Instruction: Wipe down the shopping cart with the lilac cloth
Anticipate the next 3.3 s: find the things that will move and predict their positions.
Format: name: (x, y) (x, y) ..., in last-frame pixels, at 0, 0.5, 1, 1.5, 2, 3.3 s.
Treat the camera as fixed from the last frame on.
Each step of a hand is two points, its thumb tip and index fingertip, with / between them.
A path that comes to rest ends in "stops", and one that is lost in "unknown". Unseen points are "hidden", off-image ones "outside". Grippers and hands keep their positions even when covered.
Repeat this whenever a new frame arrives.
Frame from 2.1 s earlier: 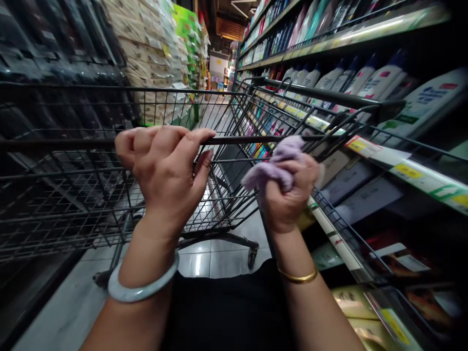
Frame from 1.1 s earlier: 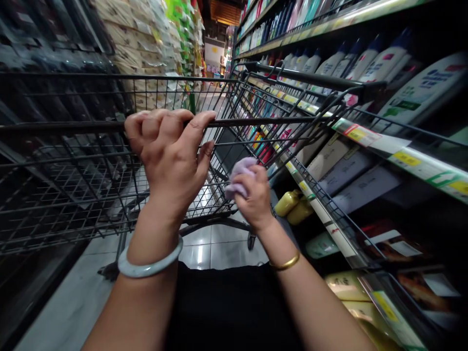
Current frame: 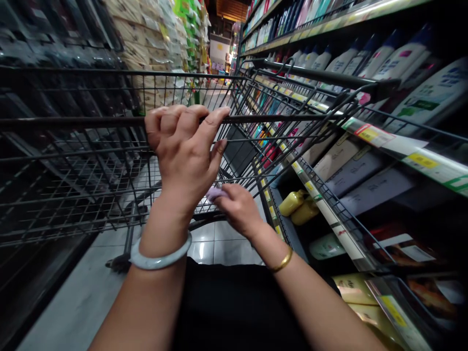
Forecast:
lilac cloth: (216, 194) (233, 187) (285, 129) (238, 115) (221, 120) (229, 151)
black wire shopping cart: (186, 156) (190, 158) (182, 156) (168, 153) (159, 159) hidden
left hand: (226, 141)/(228, 111) (224, 141)/(230, 109) (221, 141)/(230, 107) (164, 122)/(173, 115) (196, 134)/(208, 121) unknown
right hand: (219, 204)/(214, 201) (235, 196)/(227, 191) (282, 143)/(285, 116) (239, 142)/(223, 125) (225, 150)/(207, 134) (234, 170)/(231, 161)

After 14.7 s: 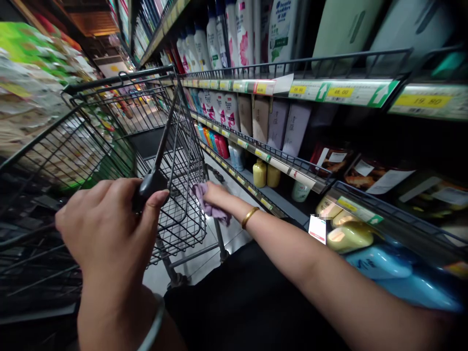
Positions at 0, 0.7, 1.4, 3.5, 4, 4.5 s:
lilac cloth: (208, 202) (190, 180) (187, 176) (201, 180) (207, 173) (212, 186)
left hand: (167, 192)/(145, 195) (166, 188)/(148, 191) (170, 184)/(150, 186) (148, 185)/(135, 190) (160, 184)/(148, 178) (145, 193)/(132, 182)
right hand: (202, 196)/(203, 189) (184, 178)/(183, 168) (190, 182)/(187, 169) (194, 173)/(194, 165) (199, 160)/(198, 150) (205, 177)/(204, 171)

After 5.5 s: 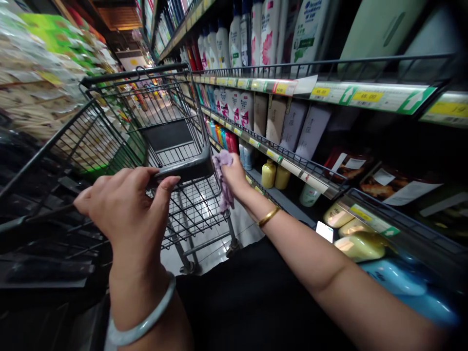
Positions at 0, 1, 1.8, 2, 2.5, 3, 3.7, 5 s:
lilac cloth: (223, 175) (223, 139) (225, 169) (227, 136) (222, 132) (217, 145) (203, 147) hidden
right hand: (222, 161)/(223, 153) (215, 141)/(216, 125) (221, 152)/(223, 147) (223, 140)/(226, 126) (221, 140)/(224, 123) (220, 143)/(223, 132) (206, 145)/(210, 129) unknown

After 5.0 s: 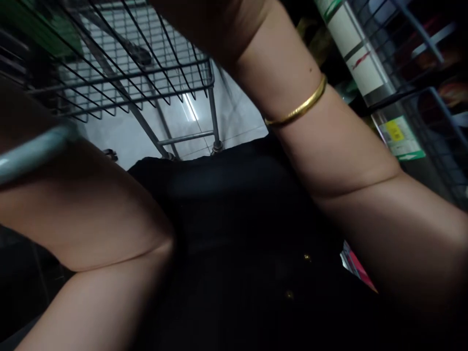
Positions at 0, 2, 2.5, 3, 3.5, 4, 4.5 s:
lilac cloth: hidden hidden hidden hidden outside (92, 37) (69, 44)

